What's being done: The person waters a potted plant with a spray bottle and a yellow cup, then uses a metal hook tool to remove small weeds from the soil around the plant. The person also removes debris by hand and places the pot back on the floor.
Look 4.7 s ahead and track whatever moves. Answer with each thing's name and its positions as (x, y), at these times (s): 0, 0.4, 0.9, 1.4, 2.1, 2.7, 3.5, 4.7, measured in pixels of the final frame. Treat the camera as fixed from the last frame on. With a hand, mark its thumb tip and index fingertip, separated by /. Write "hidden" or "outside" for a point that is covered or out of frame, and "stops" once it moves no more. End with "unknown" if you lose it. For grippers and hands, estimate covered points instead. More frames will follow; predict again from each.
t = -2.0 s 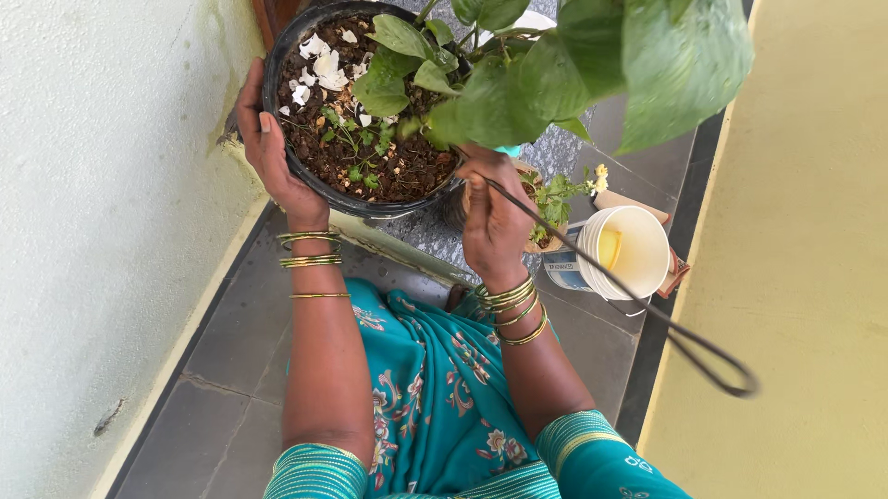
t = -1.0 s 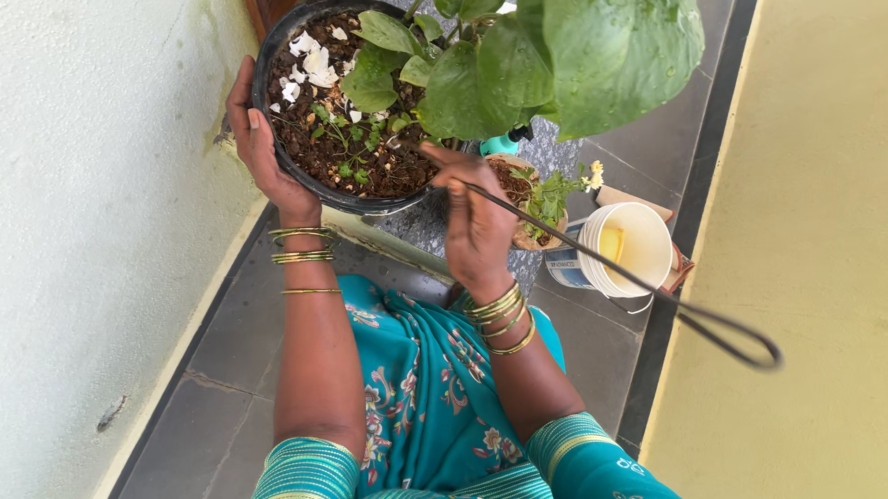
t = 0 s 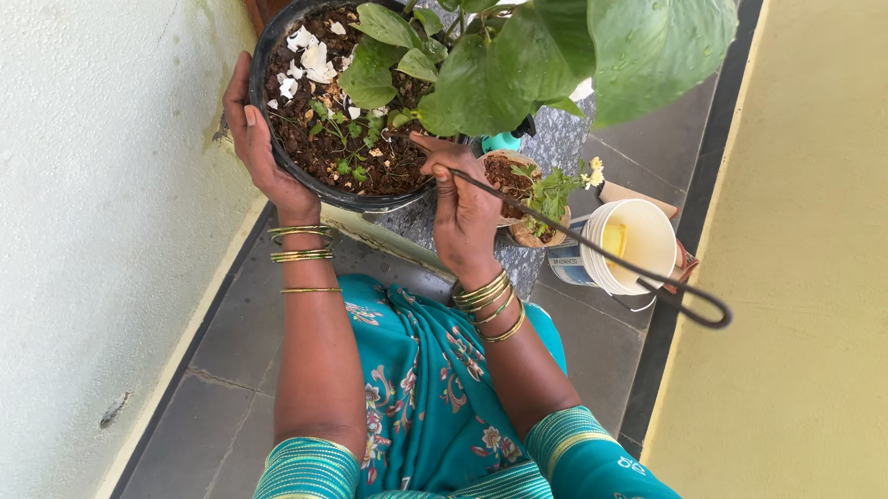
long metal hook tool with loop handle: (562, 229) (591, 238) (597, 211) (579, 225) (606, 234) (643, 253) (655, 188) (655, 224)
right hand: (438, 161)/(429, 167) (458, 157)/(446, 164) (464, 159)/(455, 165) (439, 167)/(429, 171) (452, 166)/(440, 172) (459, 182)/(447, 187) (463, 169)/(455, 179) (477, 165)/(468, 175)

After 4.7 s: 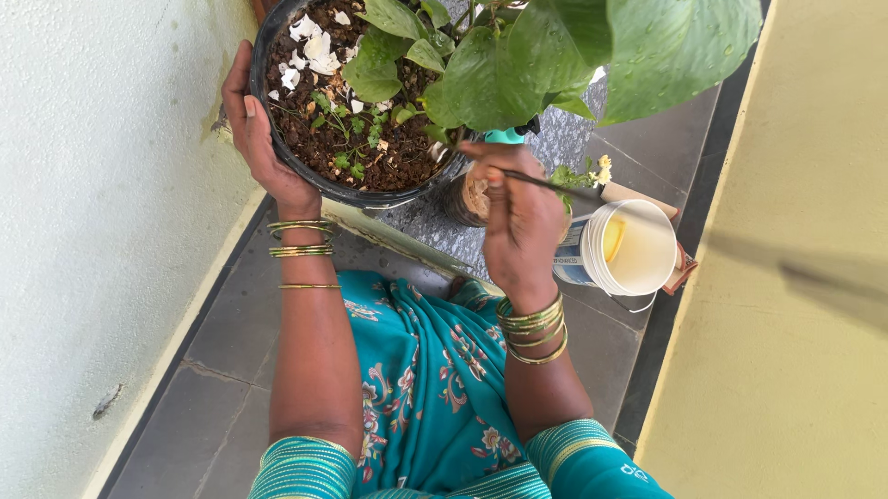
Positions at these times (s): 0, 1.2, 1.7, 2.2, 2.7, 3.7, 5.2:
long metal hook tool with loop handle: (666, 226) (656, 206) (673, 255) (668, 166) (661, 227) (658, 224) (676, 192)
left hand: (244, 102)/(246, 45) (245, 103)/(244, 43) (242, 103)/(243, 44) (247, 99)/(251, 47) (244, 101)/(244, 40) (243, 102)/(246, 44) (307, 104)/(288, 105)
right hand: (486, 162)/(477, 172) (469, 161)/(460, 170) (503, 168)/(488, 173) (468, 166)/(461, 178) (482, 176)/(467, 184) (476, 165)/(464, 176) (496, 156)/(479, 161)

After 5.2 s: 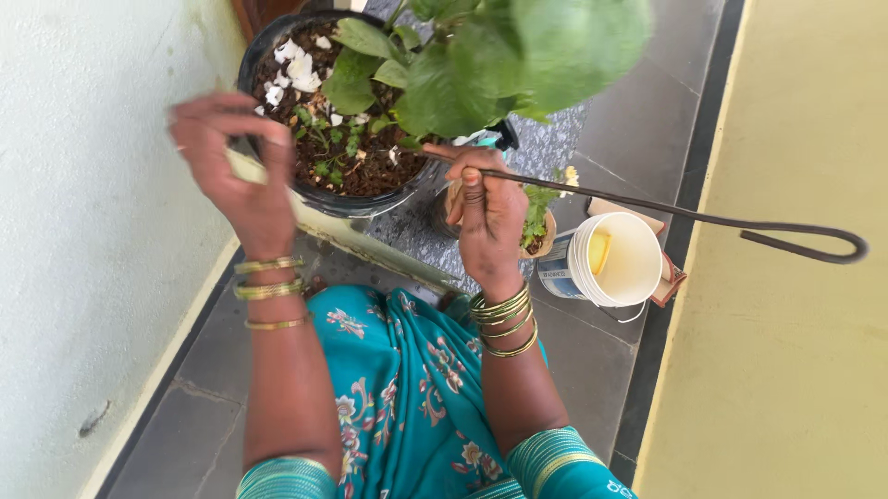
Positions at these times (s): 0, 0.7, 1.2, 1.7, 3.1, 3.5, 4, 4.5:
black pot with leafy plant: (341, 111) (341, 111) (341, 111) (341, 111) (321, 117) (326, 118) (322, 119) (318, 119)
long metal hook tool with loop handle: (631, 201) (595, 218) (647, 249) (615, 233) (596, 265) (590, 264) (598, 220) (624, 250)
left hand: (289, 127)/(271, 128) (393, 174)/(392, 166) (386, 177)/(385, 170) (281, 152)/(275, 174) (253, 149)/(239, 116) (257, 145)/(243, 114) (252, 145)/(235, 109) (251, 146)/(234, 111)
right hand: (465, 171)/(451, 177) (439, 179)/(430, 185) (471, 183)/(457, 189) (449, 181)/(437, 188) (431, 180)/(418, 178) (420, 181)/(411, 184) (436, 179)/(428, 184) (431, 188)/(422, 189)

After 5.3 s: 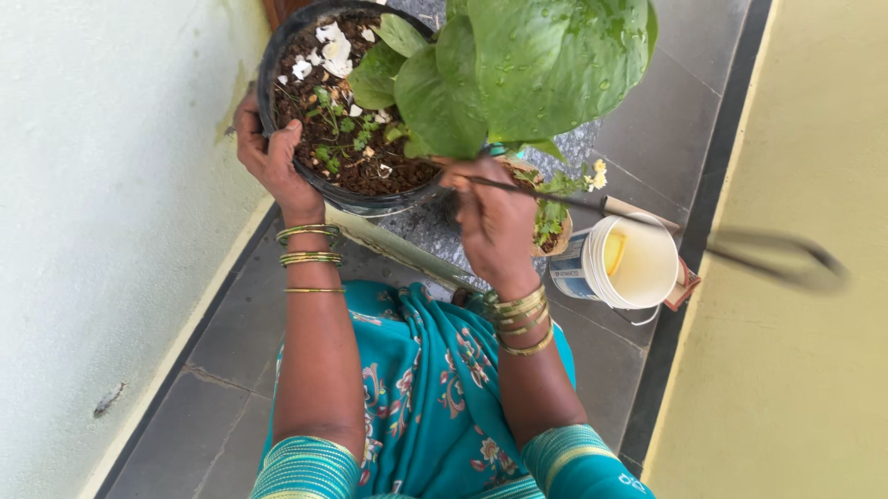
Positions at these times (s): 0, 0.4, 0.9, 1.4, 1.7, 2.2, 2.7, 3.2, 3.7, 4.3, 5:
long metal hook tool with loop handle: (631, 218) (662, 258) (626, 220) (667, 270) (666, 271) (603, 223) (616, 270) (593, 256) (608, 265) (640, 266) (652, 266)
right hand: (460, 175)/(452, 181) (481, 175)/(468, 179) (469, 171)/(459, 177) (484, 183)/(474, 186) (479, 177)/(470, 179) (455, 178)/(446, 180) (459, 178)/(452, 179) (440, 181)/(430, 183) (446, 188)/(434, 193) (457, 196)/(445, 201) (474, 187)/(460, 196)

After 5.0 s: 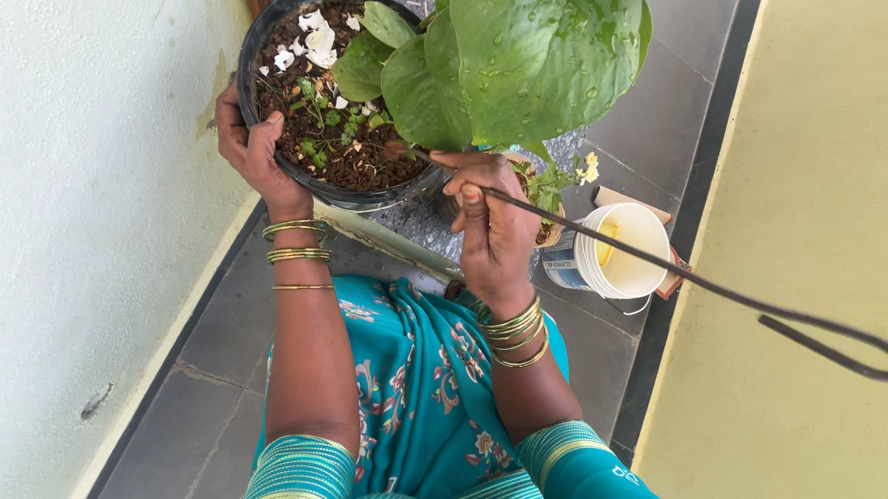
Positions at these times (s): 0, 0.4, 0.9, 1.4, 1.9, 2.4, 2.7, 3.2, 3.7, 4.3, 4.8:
black pot with leafy plant: (344, 100) (345, 99) (347, 98) (348, 97) (344, 93) (337, 92) (337, 91) (329, 76) (305, 92) stops
long metal hook tool with loop handle: (645, 256) (651, 219) (627, 241) (551, 252) (661, 281) (738, 288) (752, 247) (555, 252) (430, 59) outside outside
left hand: (272, 116)/(258, 81) (272, 116)/(256, 82) (271, 119)/(257, 83) (272, 119)/(259, 85) (269, 113)/(243, 74) (255, 106)/(228, 87) (259, 130)/(222, 109) (270, 140)/(249, 115) (250, 161)/(216, 114) (251, 153)/(223, 108) (249, 158)/(228, 106)
right hand: (464, 179)/(449, 189) (462, 171)/(452, 178) (456, 168)/(446, 175) (432, 166)/(425, 166) (479, 183)/(468, 184) (674, 245)/(636, 230) (705, 220)/(668, 213) (412, 195)/(392, 197) (308, 41)/(290, 38) outside outside

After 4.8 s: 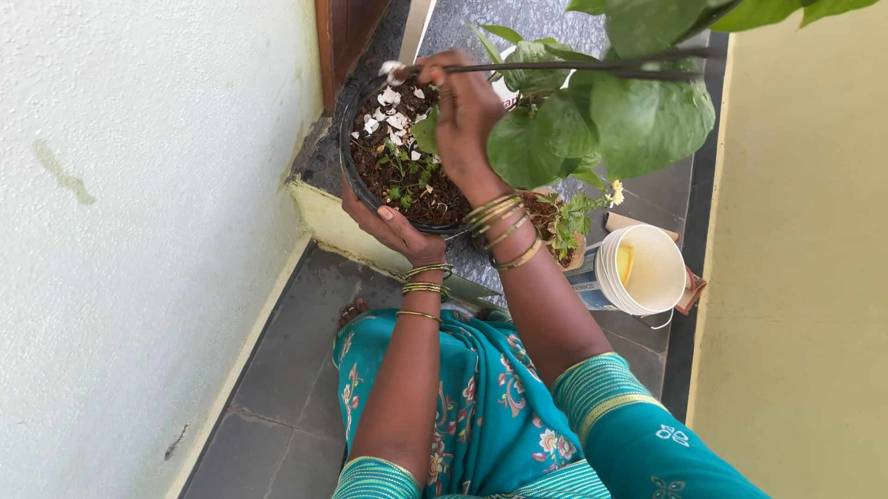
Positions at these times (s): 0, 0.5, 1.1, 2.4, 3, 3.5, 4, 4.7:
long metal hook tool with loop handle: (555, 65) (529, 79) (528, 106) (524, 104) (551, 117) (567, 89) (500, 98) (516, 132)
right hand: (427, 68)/(422, 74) (423, 102)/(418, 99) (414, 92)/(409, 93) (429, 84)/(422, 88) (430, 82)/(422, 87) (434, 81)/(427, 80) (413, 94)/(408, 94) (393, 119)/(389, 123)

